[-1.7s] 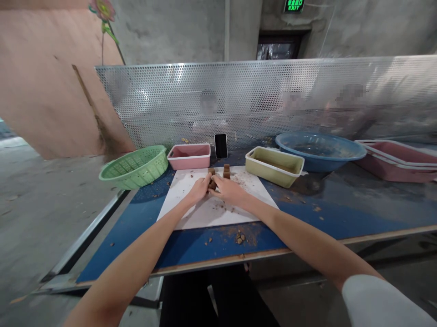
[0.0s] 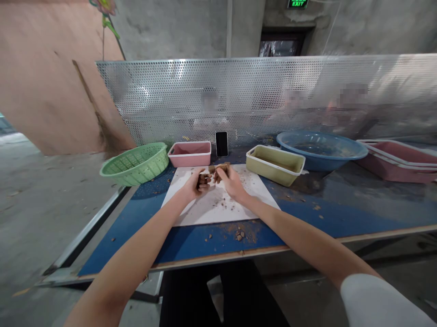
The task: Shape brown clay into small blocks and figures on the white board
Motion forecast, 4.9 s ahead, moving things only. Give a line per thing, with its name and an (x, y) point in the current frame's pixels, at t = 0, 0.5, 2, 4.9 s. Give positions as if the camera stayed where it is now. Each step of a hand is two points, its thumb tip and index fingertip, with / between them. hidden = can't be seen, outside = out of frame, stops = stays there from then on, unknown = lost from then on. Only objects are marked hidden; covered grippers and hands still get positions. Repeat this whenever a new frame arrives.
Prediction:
brown clay lump: (219, 174) (231, 171) (230, 167) (237, 167)
right hand: (218, 168)/(217, 170) (236, 152)/(238, 172) (232, 153)/(230, 157) (233, 160)/(239, 166)

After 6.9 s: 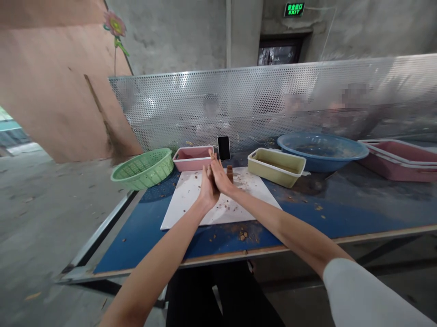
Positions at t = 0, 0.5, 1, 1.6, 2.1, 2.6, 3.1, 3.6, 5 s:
brown clay lump: hidden hidden (210, 181) (208, 182) (212, 180) (216, 178) (221, 176) (225, 171) (224, 172)
left hand: (205, 165)/(217, 159) (212, 167)/(208, 160) (198, 166)/(211, 165) (191, 163)/(208, 165) (184, 167)/(195, 164) (214, 179)/(211, 173) (207, 179)/(201, 169) (200, 176)/(197, 167) (198, 176)/(195, 168)

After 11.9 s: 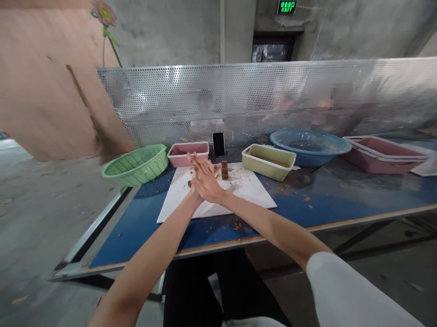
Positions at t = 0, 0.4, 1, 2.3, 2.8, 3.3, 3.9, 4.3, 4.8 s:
small brown clay piece: (190, 183) (190, 183) (190, 183) hidden hidden hidden hidden (201, 175) (201, 174)
left hand: (195, 161)/(201, 153) (197, 160)/(208, 156) (205, 164)/(201, 161) (185, 161)/(197, 163) (193, 163)/(201, 166) (198, 165)/(199, 167) (197, 164)/(198, 166) (192, 164)/(201, 165) (200, 165)/(202, 166)
right hand: (189, 177)/(189, 156) (199, 172)/(195, 153) (208, 164)/(208, 148) (199, 177)/(198, 170) (206, 165)/(211, 169) (207, 162)/(213, 172) (208, 163)/(211, 165) (197, 178)/(200, 171) (198, 178)/(199, 171)

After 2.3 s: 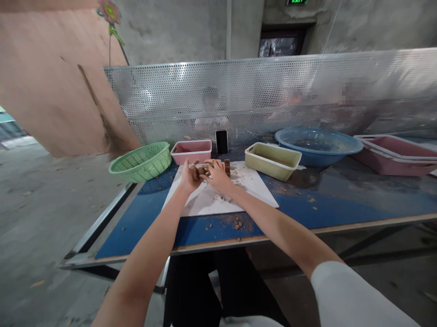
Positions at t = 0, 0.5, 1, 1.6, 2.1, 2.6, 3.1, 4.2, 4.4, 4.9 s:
small brown clay piece: hidden hidden hidden hidden (203, 173) (203, 172) (207, 182) hidden hidden hidden
left hand: (188, 158)/(200, 161) (196, 161)/(204, 164) (201, 162)/(201, 164) (199, 161)/(201, 163) (194, 162)/(203, 163) (202, 162)/(204, 164) (188, 162)/(192, 164) (194, 162)/(194, 159) (209, 164)/(207, 159) (212, 164)/(215, 165)
right hand: (200, 175)/(200, 168) (208, 163)/(213, 167) (209, 160)/(215, 170) (210, 161)/(213, 163) (199, 175)/(202, 169) (200, 176)/(201, 169) (204, 185)/(200, 179) (197, 173)/(196, 163) unknown

